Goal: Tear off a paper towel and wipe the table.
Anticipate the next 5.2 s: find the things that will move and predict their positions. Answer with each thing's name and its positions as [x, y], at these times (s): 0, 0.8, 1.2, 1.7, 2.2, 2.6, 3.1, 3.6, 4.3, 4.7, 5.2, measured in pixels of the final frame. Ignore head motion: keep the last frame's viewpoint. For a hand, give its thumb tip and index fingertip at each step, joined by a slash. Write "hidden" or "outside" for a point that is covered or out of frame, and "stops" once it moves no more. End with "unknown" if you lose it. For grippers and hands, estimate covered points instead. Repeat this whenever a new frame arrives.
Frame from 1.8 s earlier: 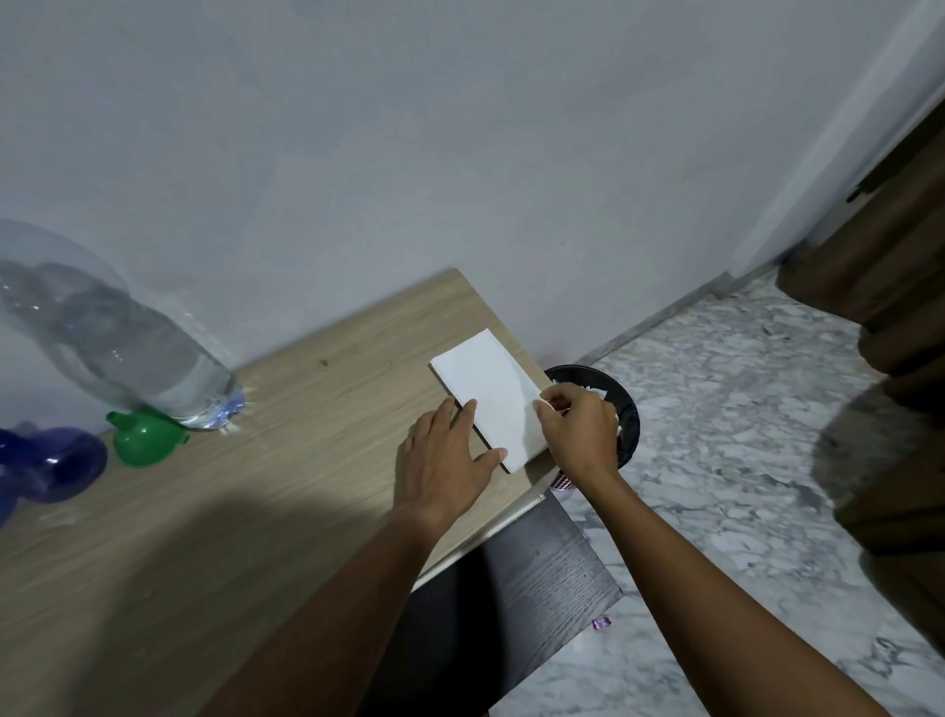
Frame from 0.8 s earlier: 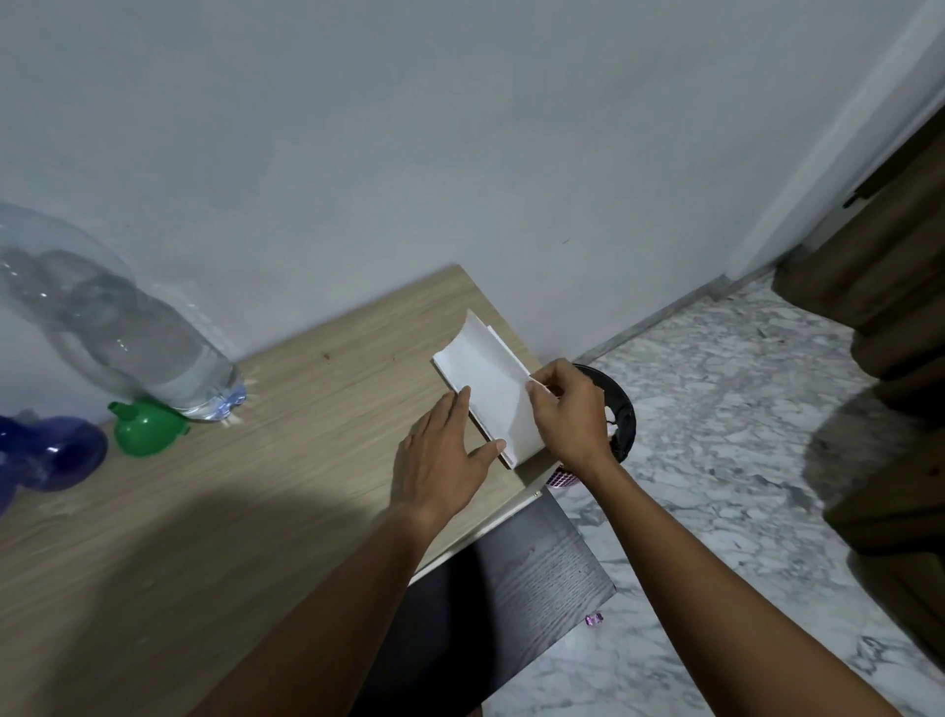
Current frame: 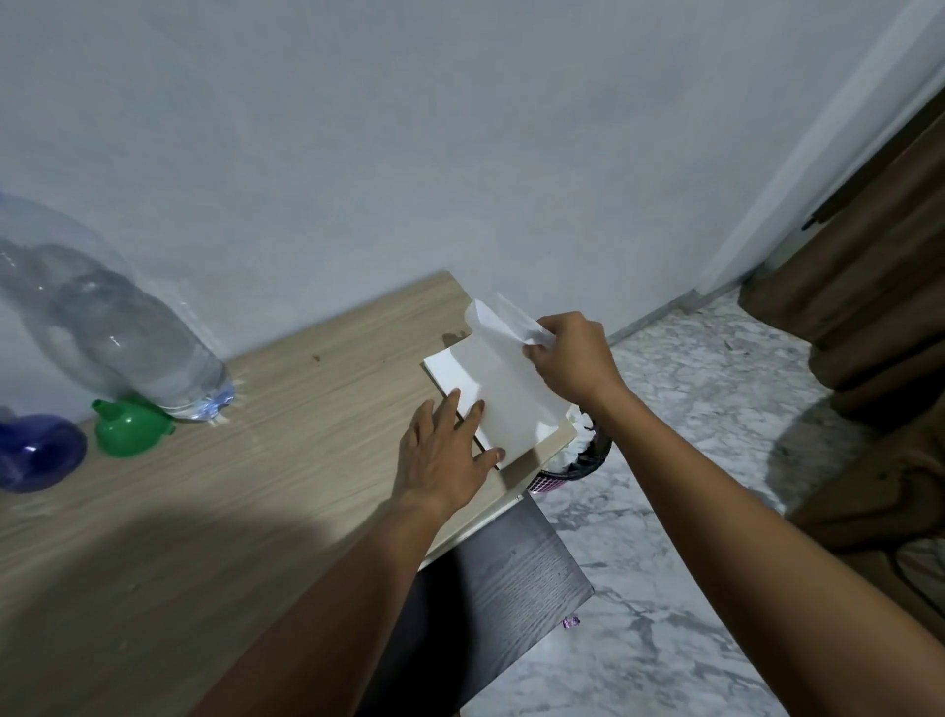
white paper towel sheet: [509, 367] [451, 338] [467, 356] [146, 462] outside outside outside outside [76, 632] [80, 680] [143, 705]
left hand: [499, 447]/[476, 399] [419, 423]/[417, 407] [459, 450]/[466, 415] [113, 609]/[106, 581] outside outside outside outside outside/[7, 699] outside/[7, 698] outside/[23, 690]
right hand: [536, 343]/[539, 357] [490, 304]/[502, 329] [507, 325]/[510, 345] [154, 473]/[184, 480] outside outside outside outside [97, 699]/[90, 638] outside/[99, 665] [169, 696]/[167, 689]

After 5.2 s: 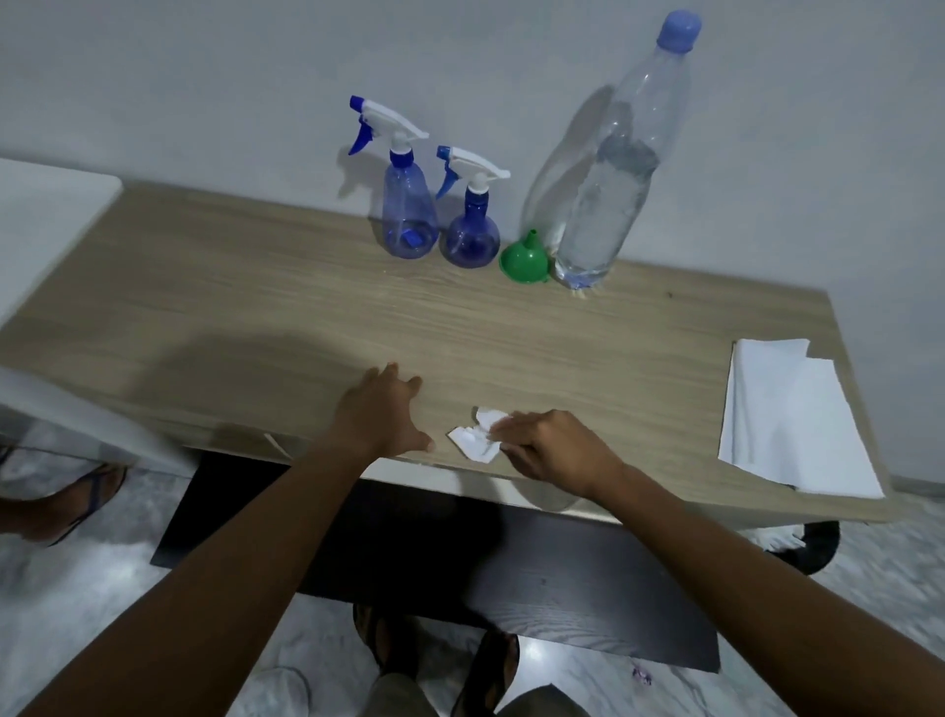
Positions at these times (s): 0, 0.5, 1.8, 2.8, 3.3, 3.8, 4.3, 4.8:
white paper towel sheet: [480, 435] [530, 289] [462, 453] [397, 292] [446, 396] [568, 436] [919, 447] outside
left hand: [434, 443]/[416, 373] [485, 422]/[478, 346] [421, 480]/[411, 401] [361, 420]/[350, 351] [410, 448]/[398, 384] [478, 475]/[473, 419] [785, 478]/[788, 436] [918, 482]/[885, 417]
right hand: [502, 442]/[490, 437] [547, 303]/[540, 307] [492, 466]/[473, 452] [408, 316]/[406, 298] [455, 429]/[451, 403] [600, 449]/[576, 432] outside/[939, 462] outside

